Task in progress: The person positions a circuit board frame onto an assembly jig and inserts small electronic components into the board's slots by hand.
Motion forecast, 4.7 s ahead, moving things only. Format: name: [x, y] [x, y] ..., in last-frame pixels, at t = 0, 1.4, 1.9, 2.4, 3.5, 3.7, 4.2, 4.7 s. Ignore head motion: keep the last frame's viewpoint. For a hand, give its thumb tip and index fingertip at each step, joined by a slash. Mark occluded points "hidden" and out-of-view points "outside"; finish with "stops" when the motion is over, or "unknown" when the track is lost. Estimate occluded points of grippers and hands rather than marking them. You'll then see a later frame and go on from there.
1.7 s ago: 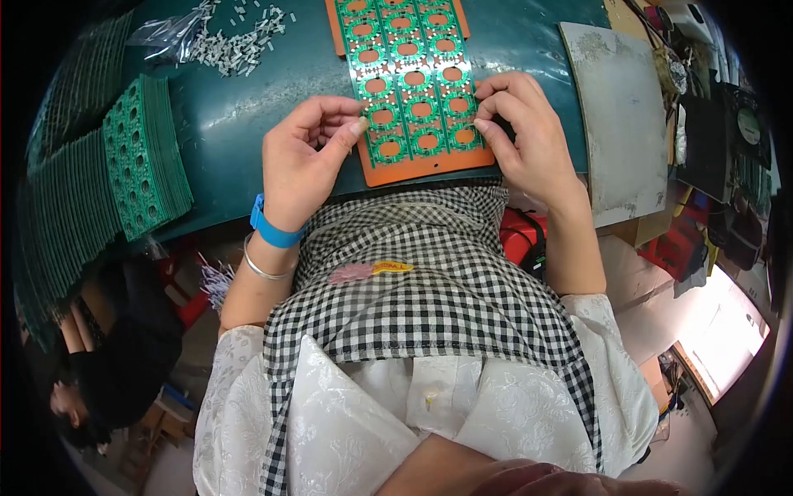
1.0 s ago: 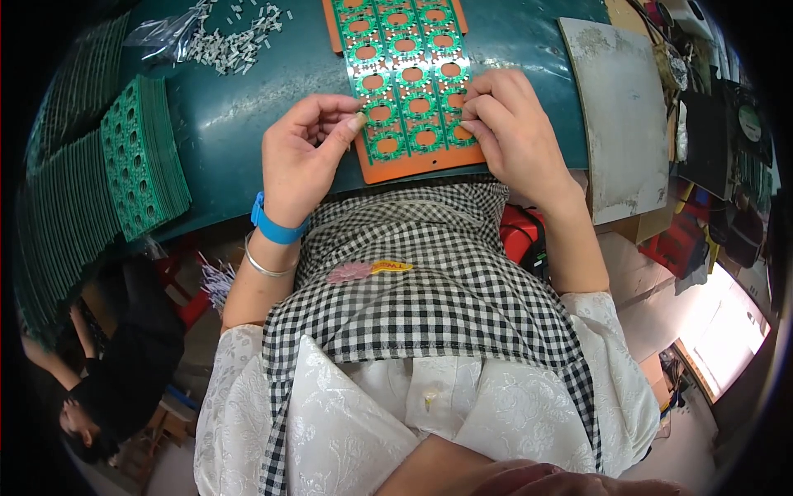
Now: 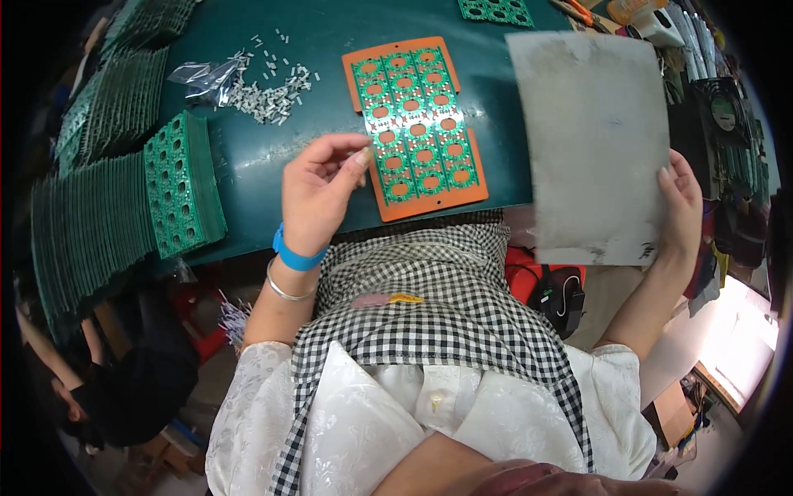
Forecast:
grey metal plate: [595, 146] [499, 132] [588, 141] [589, 128] stops
green circuit board panel: [414, 119] [414, 119] [417, 118] [428, 103] outside stops
green circuit board panel: [172, 185] [172, 185] [172, 185] [172, 185] [172, 185] [172, 185] [167, 187] [166, 148]
left hand: [369, 153]/[369, 137] [380, 149]/[371, 113] [369, 159]/[360, 156] [380, 127]/[373, 130] outside outside [163, 182]/[132, 181] [143, 180]/[144, 178]
right hand: [654, 164]/[652, 144] [587, 139]/[586, 115] [626, 157]/[639, 134] [483, 118]/[484, 110] outside outside [522, 116]/[513, 96] [484, 163]/[462, 134]

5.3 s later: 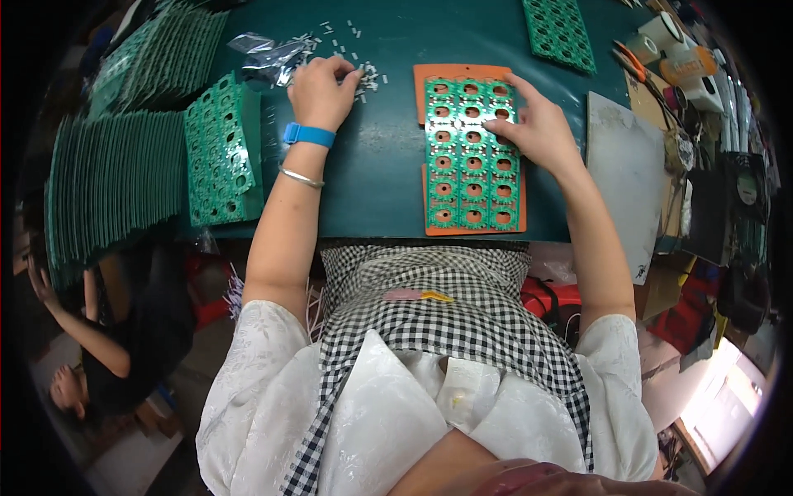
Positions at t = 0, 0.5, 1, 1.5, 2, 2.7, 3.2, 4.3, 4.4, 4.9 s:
pinch of small electronic components: hidden [359, 86] [429, 122] [455, 155] [460, 151] [464, 150] [455, 142] [451, 136] [441, 136] [424, 142]
left hand: [360, 74]/[349, 74] [348, 80]/[355, 77] [415, 122]/[430, 114] [450, 148]/[454, 117] [450, 149]/[462, 148] [463, 156]/[464, 151] [455, 150]/[456, 149] [449, 137]/[453, 141] [444, 136]/[448, 140] [417, 138]/[422, 140]
right hand: [492, 123]/[514, 76] [473, 113]/[477, 65] [450, 114]/[449, 85] [469, 154]/[466, 139] [477, 154]/[477, 142] [471, 142]/[469, 135] [464, 140]/[464, 133] [463, 122]/[468, 121] [473, 98]/[473, 90] [461, 76]/[465, 72]

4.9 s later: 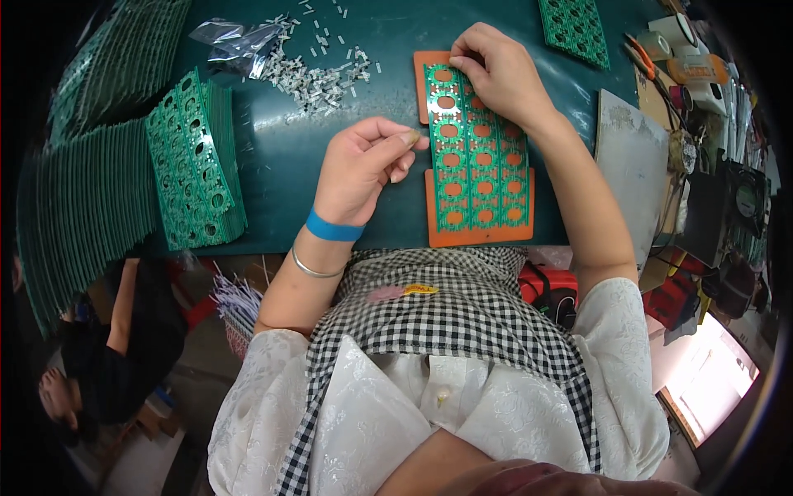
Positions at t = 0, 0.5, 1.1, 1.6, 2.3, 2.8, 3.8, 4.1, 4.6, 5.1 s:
pinch of small electronic components: [416, 136] [426, 147] [421, 129] [417, 149] [430, 144] [431, 145] [421, 151] [426, 153] [426, 139] hidden
left hand: [409, 132]/[415, 133] [417, 143]/[422, 138] [409, 124]/[423, 124] [413, 143]/[422, 122] [421, 145]/[433, 137] [425, 146]/[432, 129] [415, 149]/[426, 139] [419, 153]/[427, 142] [414, 136]/[421, 126] [389, 53]/[372, 51]
right hand: [458, 58]/[462, 53] [451, 59]/[455, 53] [451, 118]/[447, 103] [460, 83]/[466, 80] [460, 85]/[463, 79] [452, 91]/[452, 82] [460, 112]/[465, 106] [456, 111]/[459, 105] [456, 141]/[454, 124] [461, 127]/[471, 120]

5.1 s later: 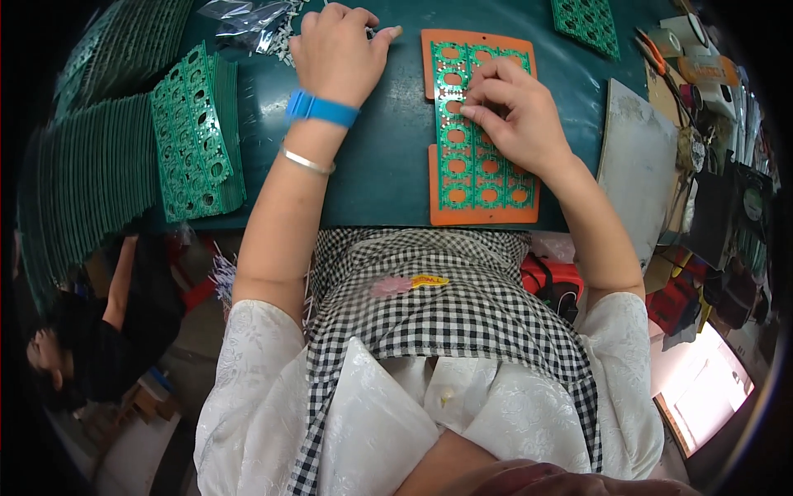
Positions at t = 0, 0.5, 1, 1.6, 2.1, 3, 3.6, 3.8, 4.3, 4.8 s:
left hand: [398, 33]/[381, 31] [386, 77]/[373, 74] [377, 73]/[362, 72] [379, 78]/[372, 74] [434, 115]/[429, 100] [383, 86]/[379, 85] [404, 119]/[415, 109] [410, 128]/[423, 111] [450, 156]/[455, 114] [422, 143]/[444, 136]
right hand: [470, 107]/[480, 101] [471, 121]/[476, 117] [471, 121]/[475, 114] [463, 123]/[467, 108] [452, 121]/[457, 115] [470, 149]/[474, 143] [464, 150]/[466, 142] [461, 155]/[463, 143] [467, 153]/[472, 146] [475, 177]/[482, 171]

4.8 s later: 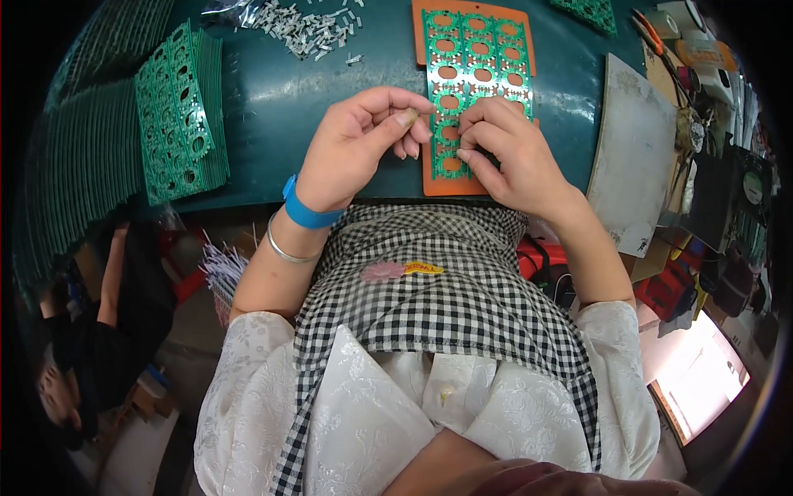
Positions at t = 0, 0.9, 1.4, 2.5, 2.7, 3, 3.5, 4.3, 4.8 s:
left hand: [410, 114]/[434, 107] [406, 111]/[425, 105] [429, 115]/[444, 111] [396, 78]/[400, 63] [403, 78]/[409, 65] [411, 81]/[418, 64] [435, 80]/[436, 45] [437, 87]/[447, 72] [439, 90]/[449, 75]
right hand: [467, 151]/[475, 145] [461, 150]/[464, 139] [452, 134]/[461, 118] [488, 20]/[492, 21] [489, 19]/[495, 18] [481, 23]/[488, 19] [453, 76]/[451, 60] [486, 44]/[487, 38] [478, 46]/[479, 38]

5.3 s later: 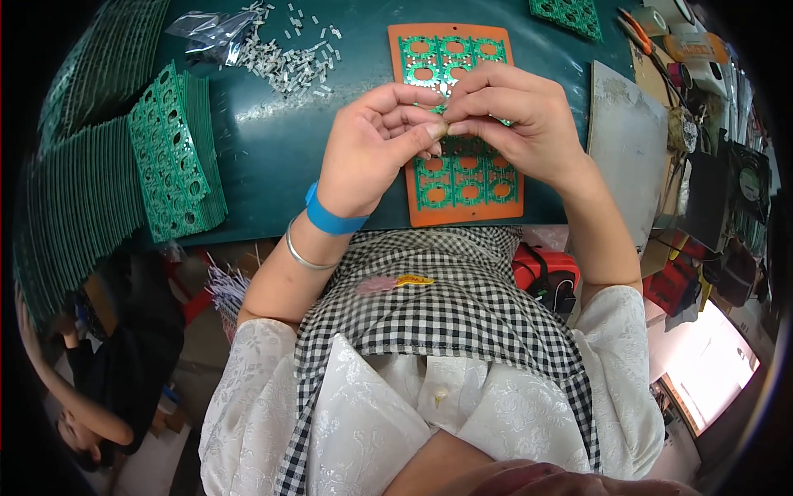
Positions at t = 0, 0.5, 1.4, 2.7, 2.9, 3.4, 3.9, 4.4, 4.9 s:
left hand: [438, 128]/[439, 97] [436, 148]/[448, 133] [428, 144]/[443, 133] [329, 88]/[325, 75] [333, 86]/[324, 83] [342, 84]/[335, 80] [423, 139]/[423, 95] [434, 155]/[440, 128] [328, 91]/[316, 91]
right hand: [458, 128]/[455, 113] [482, 85]/[486, 81] [479, 84]/[482, 78] [485, 113]/[489, 107] [483, 119]/[491, 113] [477, 117]/[480, 107] [451, 144]/[451, 126] [471, 159]/[476, 153] [491, 144]/[501, 140]

